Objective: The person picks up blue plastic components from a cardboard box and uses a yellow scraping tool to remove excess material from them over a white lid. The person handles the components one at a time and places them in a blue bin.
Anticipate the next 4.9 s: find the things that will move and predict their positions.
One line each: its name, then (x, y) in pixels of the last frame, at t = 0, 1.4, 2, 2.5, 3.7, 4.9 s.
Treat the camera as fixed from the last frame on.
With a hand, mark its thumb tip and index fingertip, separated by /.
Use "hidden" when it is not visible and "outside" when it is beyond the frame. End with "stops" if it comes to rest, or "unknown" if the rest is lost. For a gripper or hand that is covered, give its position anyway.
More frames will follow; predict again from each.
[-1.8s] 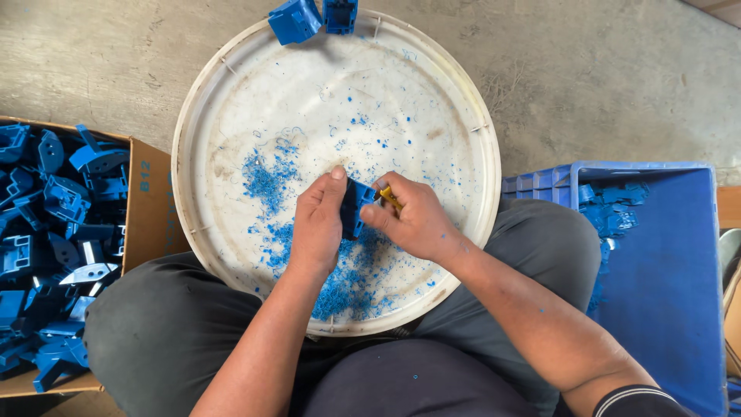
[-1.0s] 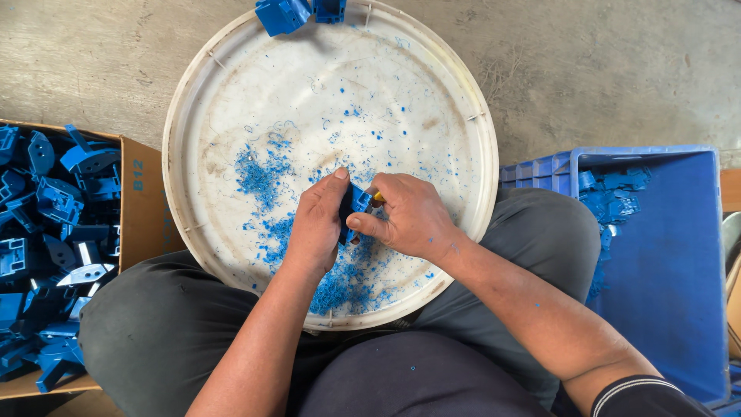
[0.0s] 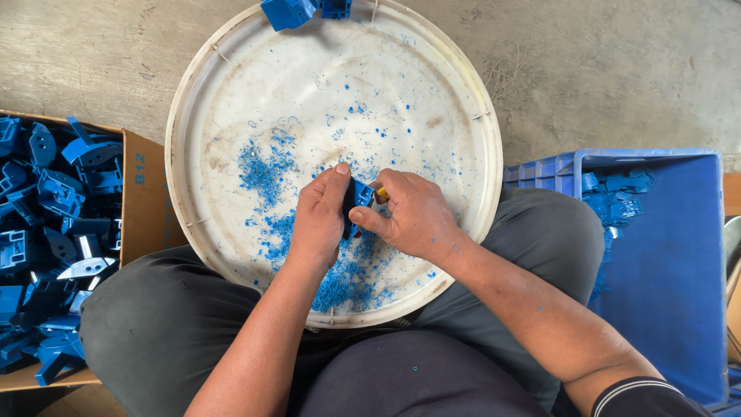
blue plastic component: (358, 203) (355, 194) (354, 190) (348, 188) (347, 197) (350, 205)
yellow scraping knife: (382, 195) (376, 195) (376, 204) (376, 195) (374, 190) (370, 207)
left hand: (340, 166)/(351, 197) (332, 168)/(340, 197) (331, 166)/(339, 197) (337, 181)/(332, 176) (327, 163)/(347, 179) (338, 164)/(345, 192)
right hand: (350, 221)/(382, 203) (347, 213)/(386, 204) (349, 213)/(385, 216) (346, 216)/(378, 206) (343, 233)/(372, 194) (340, 248)/(373, 208)

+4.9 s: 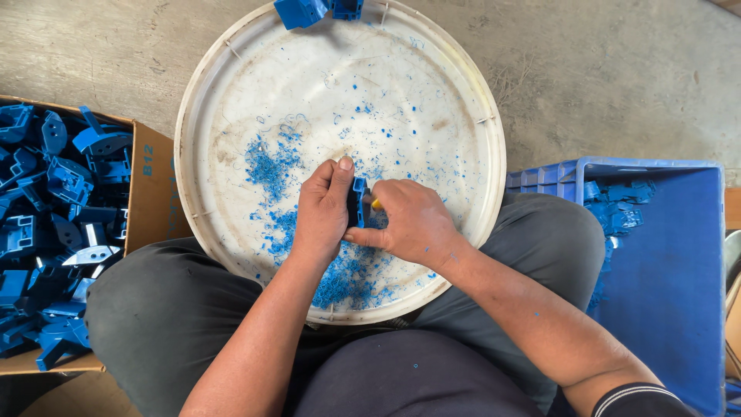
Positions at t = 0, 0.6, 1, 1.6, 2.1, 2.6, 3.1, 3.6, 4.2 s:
blue plastic component: (357, 202) (355, 200) (356, 200) (355, 202) (353, 199) (352, 195) (342, 189) stops
left hand: (347, 161)/(353, 188) (345, 158)/(351, 185) (346, 158)/(351, 188) (343, 157)/(349, 186) (340, 154)/(348, 180) (333, 152)/(342, 181) (314, 157)/(320, 166) (315, 161)/(321, 161) (307, 152)/(321, 159)
right hand: (346, 244)/(379, 206) (345, 240)/(380, 209) (346, 239)/(381, 206) (346, 248)/(377, 199) (344, 242)/(379, 206) (343, 237)/(383, 217) (347, 224)/(386, 218) (352, 210)/(379, 210) (361, 202)/(382, 216)

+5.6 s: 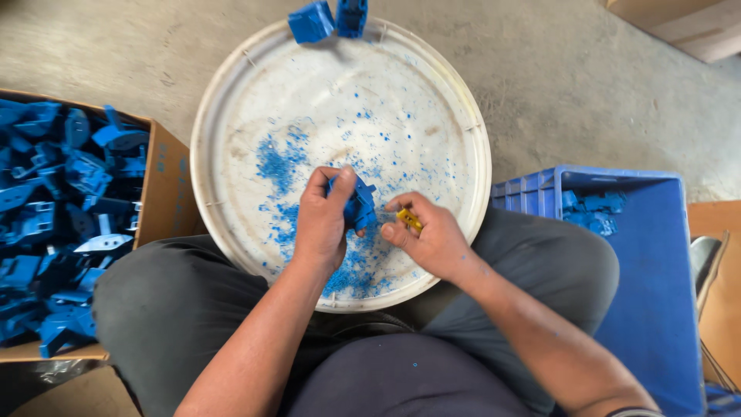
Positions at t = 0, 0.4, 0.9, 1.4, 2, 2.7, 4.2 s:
blue plastic component: (359, 206) (378, 228) (388, 211) (380, 237) stops
yellow scraping knife: (409, 220) (419, 234) (420, 191) (412, 226) (416, 235) (413, 238) (408, 250)
left hand: (349, 170)/(346, 184) (379, 205)/(371, 207) (399, 188)/(382, 194) (379, 210)/(373, 214) (386, 212)/(373, 225) (390, 215)/(375, 232) (399, 222)/(372, 237)
right hand: (384, 231)/(391, 210) (390, 255)/(405, 226) (392, 197)/(404, 182) (391, 250)/(404, 219) (389, 269)/(409, 240) (387, 272)/(415, 249) (385, 272)/(413, 257)

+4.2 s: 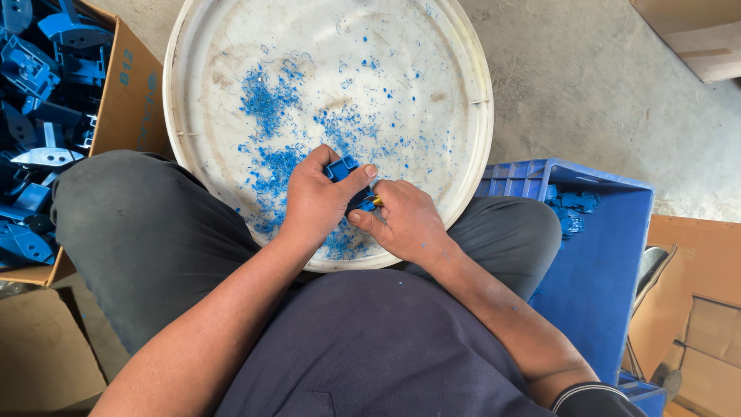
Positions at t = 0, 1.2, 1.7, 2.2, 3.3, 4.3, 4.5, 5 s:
blue plastic component: (352, 184) (351, 193) (356, 201) (358, 202) (374, 176) (400, 169) (400, 169) (401, 176)
yellow scraping knife: (377, 202) (387, 200) (380, 209) (383, 213) (393, 211) (389, 197) (391, 200) (385, 209)
left hand: (373, 169)/(341, 182) (363, 160)/(340, 176) (373, 169)/(348, 180) (373, 172)/(355, 179) (357, 147)/(369, 160) (399, 142)/(401, 142) (399, 144)/(399, 143) (399, 148)/(397, 148)
right hand: (349, 221)/(382, 211) (359, 228)/(380, 201) (352, 234)/(383, 211) (350, 240)/(385, 216) (382, 192)/(373, 193) (399, 209)/(366, 200) (402, 211)/(367, 203) (395, 217)/(361, 218)

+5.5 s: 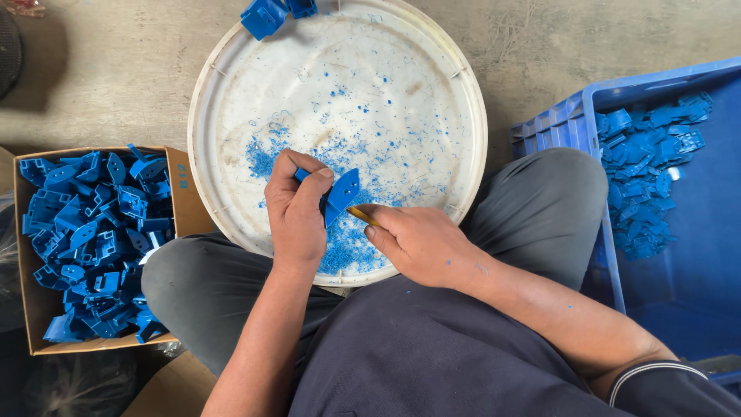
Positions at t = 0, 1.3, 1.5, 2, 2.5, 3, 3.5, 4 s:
yellow scraping knife: (362, 215) (362, 212) (362, 209) (363, 207) (366, 216) (378, 191) (362, 215) (356, 234)
left hand: (324, 173)/(320, 176) (319, 172)/(314, 179) (321, 174)/(316, 180) (323, 174)/(317, 182) (319, 176)/(313, 181) (331, 173)/(330, 162) (331, 171)/(321, 178) (331, 176)/(324, 180)
right hand: (370, 230)/(361, 214) (369, 225)/(362, 202) (368, 227)/(363, 203) (365, 219)/(364, 199) (371, 230)/(365, 210) (388, 199)/(369, 198) (371, 227)/(376, 226) (367, 239)/(351, 245)

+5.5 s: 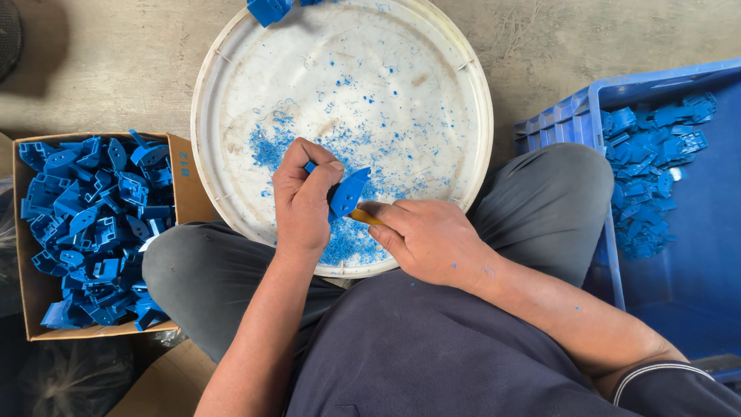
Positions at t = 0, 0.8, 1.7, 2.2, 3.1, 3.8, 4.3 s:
blue plastic component: (345, 192) (343, 192) (333, 189) (350, 199) (342, 244) (347, 247) (349, 239)
yellow scraping knife: (366, 218) (366, 218) (371, 211) (388, 194) (374, 248) (374, 253) (372, 243)
left hand: (333, 168)/(328, 171) (327, 167)/(321, 175) (316, 165)/(308, 177) (321, 184)/(322, 184) (363, 279)/(352, 226) (369, 282)/(361, 235) (376, 263)/(362, 222)
right hand: (374, 231)/(363, 209) (372, 233)/(364, 215) (380, 223)/(375, 212) (379, 214)/(376, 215) (380, 254)/(379, 238) (379, 261)/(375, 240) (381, 254)/(375, 232)

